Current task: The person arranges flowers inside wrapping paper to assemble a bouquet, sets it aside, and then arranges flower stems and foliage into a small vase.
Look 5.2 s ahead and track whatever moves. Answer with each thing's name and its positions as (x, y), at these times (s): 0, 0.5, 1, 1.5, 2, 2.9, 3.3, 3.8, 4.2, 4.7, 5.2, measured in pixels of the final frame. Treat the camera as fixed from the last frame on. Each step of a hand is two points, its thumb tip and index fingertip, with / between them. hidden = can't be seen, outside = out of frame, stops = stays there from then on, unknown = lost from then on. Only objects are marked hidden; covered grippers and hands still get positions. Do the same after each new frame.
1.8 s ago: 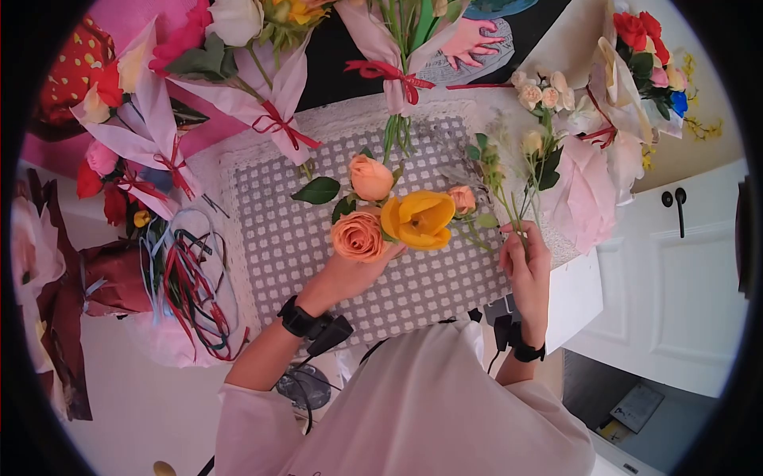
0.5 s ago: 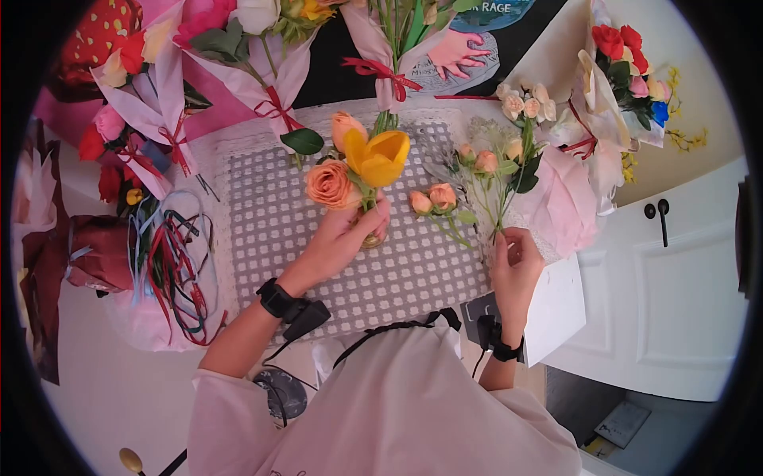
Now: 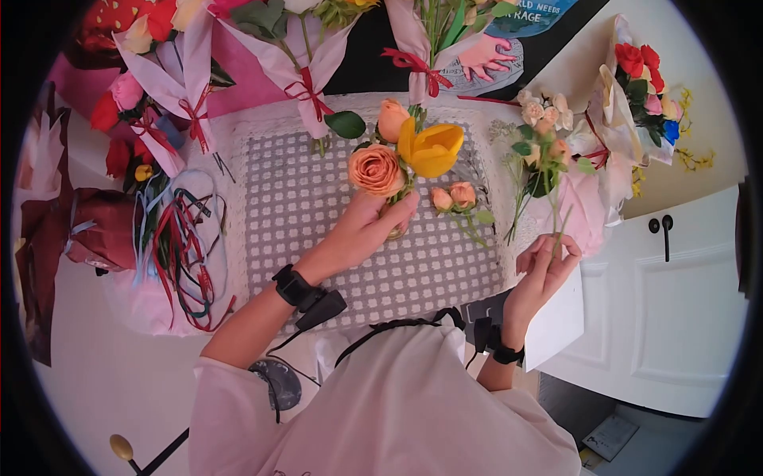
small vase with orange roses and yellow tulip: (398, 167) (398, 170) (401, 188) (409, 164) (409, 164) (416, 167) (417, 168) (426, 169) (429, 167) (413, 165) (424, 172)
peach rose spray with long stem: (548, 167) (549, 187) (559, 182) (538, 127) (521, 115) (521, 130) (517, 128) (534, 134) (533, 160) (512, 158) (515, 166)
left hand: (412, 202)/(409, 208) (415, 199)/(411, 210) (413, 213)/(409, 212) (415, 205)/(413, 196) (414, 209)/(424, 181) (417, 219)/(425, 196) (421, 218)/(429, 194) (423, 218)/(432, 194) (419, 216)/(425, 202) (418, 213)/(419, 203) (419, 216)/(428, 193)
right hand: (552, 241)/(557, 239) (551, 252)/(535, 263) (545, 227)/(527, 235) (466, 167)/(467, 154) (434, 175)/(429, 170) (426, 200)/(427, 181) (427, 206)/(432, 185) (446, 202)/(454, 181) (448, 211)/(450, 195) (435, 215)/(435, 199) (448, 197)/(449, 178)

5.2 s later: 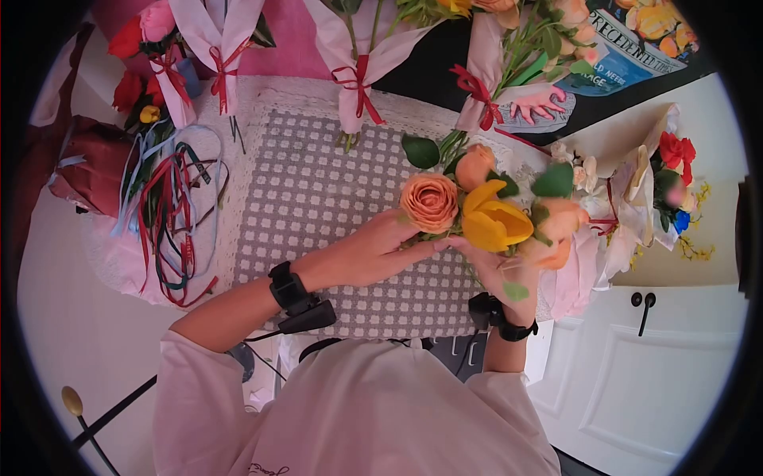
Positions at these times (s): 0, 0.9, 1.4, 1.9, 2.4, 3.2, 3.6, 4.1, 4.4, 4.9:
small vase with orange roses and yellow tulip: (455, 206) (450, 192) (452, 194) (456, 198) (446, 198) (449, 193) (449, 191) (439, 192) (430, 195) (398, 185)
peach rose spray with long stem: (544, 226) (529, 238) (525, 235) (531, 238) (520, 243) (521, 239) (518, 235) (516, 233) (513, 235) (480, 195)
left hand: (439, 251)/(452, 228) (442, 250)/(443, 232) (442, 250)/(451, 226) (443, 250)/(447, 225) (443, 250)/(450, 233) (442, 244)/(442, 231) (438, 244)/(428, 236) (435, 247)/(430, 235) (439, 250)/(447, 222) (435, 243)/(425, 237)
right hand: (471, 237)/(475, 217) (461, 254)/(458, 224) (458, 254)/(473, 223) (462, 237)/(459, 213) (451, 260)/(466, 230) (454, 249)/(469, 218) (446, 240)/(453, 223) (442, 237)/(452, 221) (436, 247)/(451, 230) (520, 264)/(529, 263)

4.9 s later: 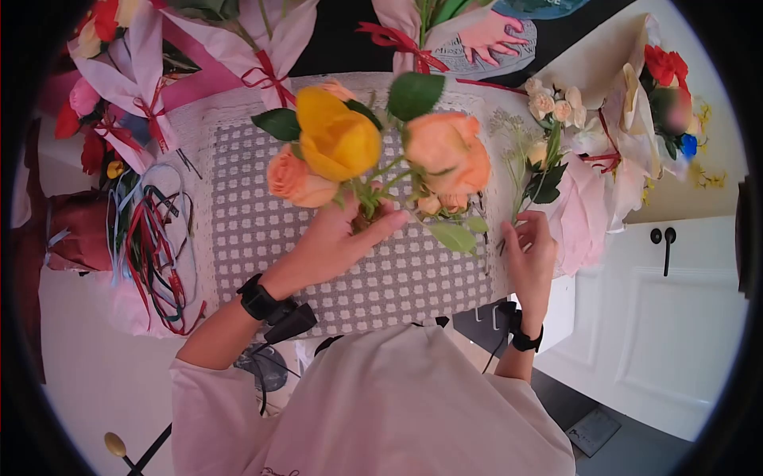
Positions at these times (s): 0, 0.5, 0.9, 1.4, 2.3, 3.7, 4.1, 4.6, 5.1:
small vase with orange roses and yellow tulip: (343, 169) (336, 167) (344, 178) (364, 173) (375, 162) (374, 172) (372, 168) (377, 169) (382, 177)
peach rose spray with long stem: (439, 157) (431, 157) (455, 180) (474, 177) (466, 123) (472, 131) (466, 123) (469, 134) (467, 119)
white-green lacy filler sprig: (510, 143) (538, 164) (594, 186) (591, 257) (566, 161) (564, 178) (561, 203) (557, 183) (523, 196)
left hand: (398, 223)/(389, 217) (392, 219)/(383, 214) (387, 221)/(388, 194) (387, 226)/(393, 200) (398, 222)/(401, 204) (399, 229)/(404, 206) (399, 226)/(402, 196) (399, 228)/(403, 192) (398, 238)/(405, 198)
right hand: (512, 223)/(523, 220) (533, 228)/(534, 218) (511, 239)/(529, 221) (475, 223)/(481, 203) (433, 195)/(433, 169) (423, 227)/(444, 174) (427, 235)/(443, 173) (420, 222)/(437, 182) (430, 219)/(429, 201)

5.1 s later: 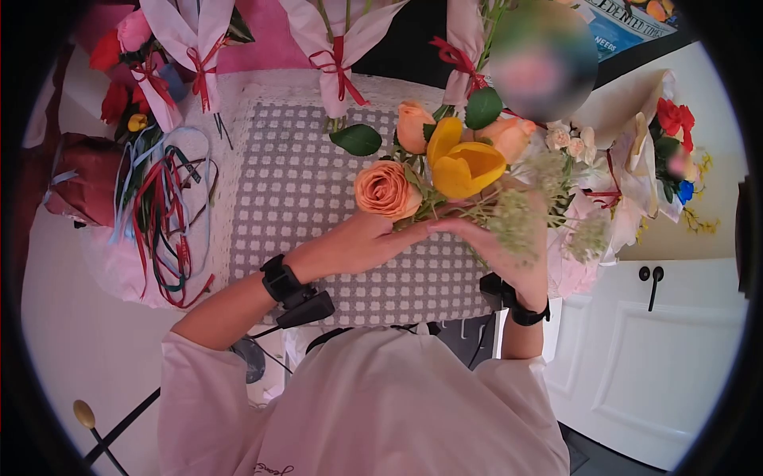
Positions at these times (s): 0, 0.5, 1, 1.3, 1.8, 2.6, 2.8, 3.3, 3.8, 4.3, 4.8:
small vase with orange roses and yellow tulip: (423, 178) (421, 176) (419, 175) (418, 171) (420, 166) (411, 162) (411, 168) stops
peach rose spray with long stem: (507, 140) (499, 133) (493, 126) (486, 120) (485, 115) (488, 130) (488, 135) (489, 138) (491, 140) (486, 129) (489, 127)
white-green lacy filler sprig: (542, 214) (524, 212) (515, 206) (509, 206) (514, 196) (585, 183) (586, 186) (591, 199) (601, 218) (534, 200) (509, 202)
right hand: (458, 224)/(459, 208) (445, 223)/(459, 206) (447, 222)/(445, 214) (433, 219)/(450, 205) (450, 217)/(462, 205) (524, 214)/(530, 203) (521, 213)/(528, 203) (514, 215)/(526, 209) (519, 223)/(531, 212) (464, 231)/(475, 221) (457, 230)/(468, 212)

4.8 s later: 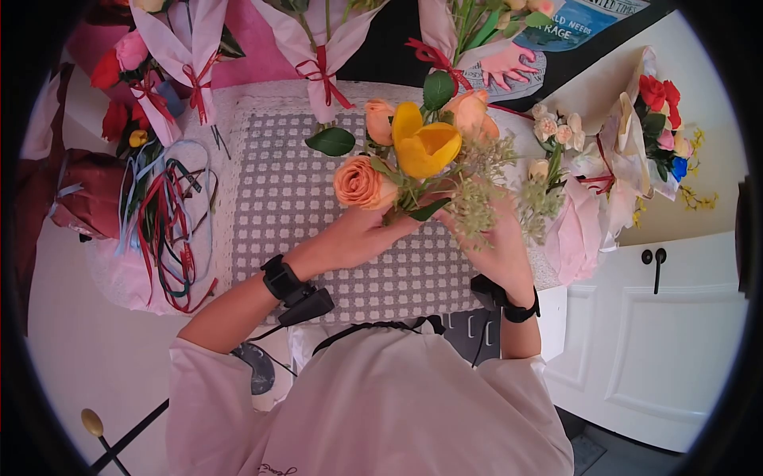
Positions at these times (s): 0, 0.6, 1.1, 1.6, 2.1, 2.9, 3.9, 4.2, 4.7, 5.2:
small vase with orange roses and yellow tulip: (399, 167) (400, 169) (401, 166) (403, 172) (394, 179) (387, 175) (357, 186) stops
peach rose spray with long stem: (470, 119) (468, 119) (464, 114) (458, 111) (441, 111) (436, 113) (406, 122) stops
white-green lacy filler sprig: (495, 188) (494, 193) (493, 184) (495, 173) (493, 173) (488, 175) (457, 188) (456, 178) (458, 177) (463, 184)
lily of the valley stem with long leaves: hidden hidden hidden hidden hidden hidden (591, 186) (577, 176) (584, 171) (624, 199)
cream rosebud with dark leaves: (539, 181) (539, 181) (539, 181) (539, 181) (539, 181) (539, 181) (574, 195) (561, 192) (529, 177) (529, 177)
left hand: (415, 227)/(421, 189) (421, 223)/(427, 193) (420, 225)/(420, 193) (425, 222)/(428, 200) (424, 225)/(425, 197) (413, 224)/(411, 200) (404, 221)/(405, 221) (407, 226)/(409, 212) stops
right hand: (446, 219)/(455, 201) (435, 220)/(451, 185) (444, 218)/(473, 173) (451, 200)/(471, 165) (446, 206)/(466, 159) (458, 219)/(473, 182) (520, 249)/(524, 250) (510, 245)/(516, 246) (513, 241)/(522, 241) (514, 231)/(525, 223)

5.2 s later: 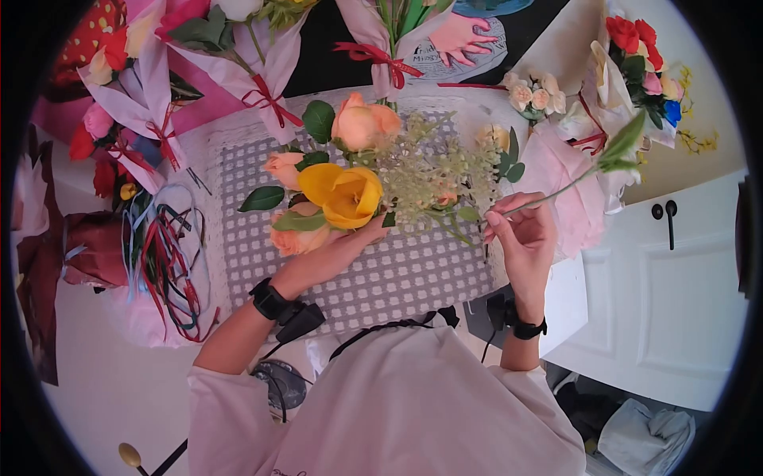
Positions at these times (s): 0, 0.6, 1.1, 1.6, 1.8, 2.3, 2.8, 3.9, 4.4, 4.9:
small vase with orange roses and yellow tulip: (327, 200) (339, 184) (324, 171) (324, 167) (331, 175) (344, 190) stops
peach rose spray with long stem: (361, 126) (370, 111) (343, 102) (348, 99) (353, 105) (362, 116) (373, 118) (380, 115) (378, 117) (369, 117)
white-green lacy filler sprig: (434, 175) (442, 158) (415, 135) (418, 133) (428, 137) (443, 144) (449, 164) (454, 164) (450, 167) (445, 167)
lily of the valley stem with long leaves: (610, 157) (583, 161) (549, 128) (525, 96) (535, 108) (557, 121) (541, 120) (523, 124) (531, 138) (514, 139)
left hand: (380, 226)/(386, 213) (385, 222)/(386, 207) (385, 216)/(395, 197) (384, 215)/(394, 195) (384, 218)/(392, 203) (386, 225)/(393, 207) (385, 227)/(387, 225) stops
right hand: (493, 215)/(504, 204) (446, 189)/(430, 184) (398, 183)/(408, 176) (405, 185)/(398, 176) (408, 192)/(399, 181) (407, 199)/(411, 162) (414, 205)/(419, 177) (429, 193)/(433, 151) (448, 185)/(450, 158) (433, 186)/(433, 154)

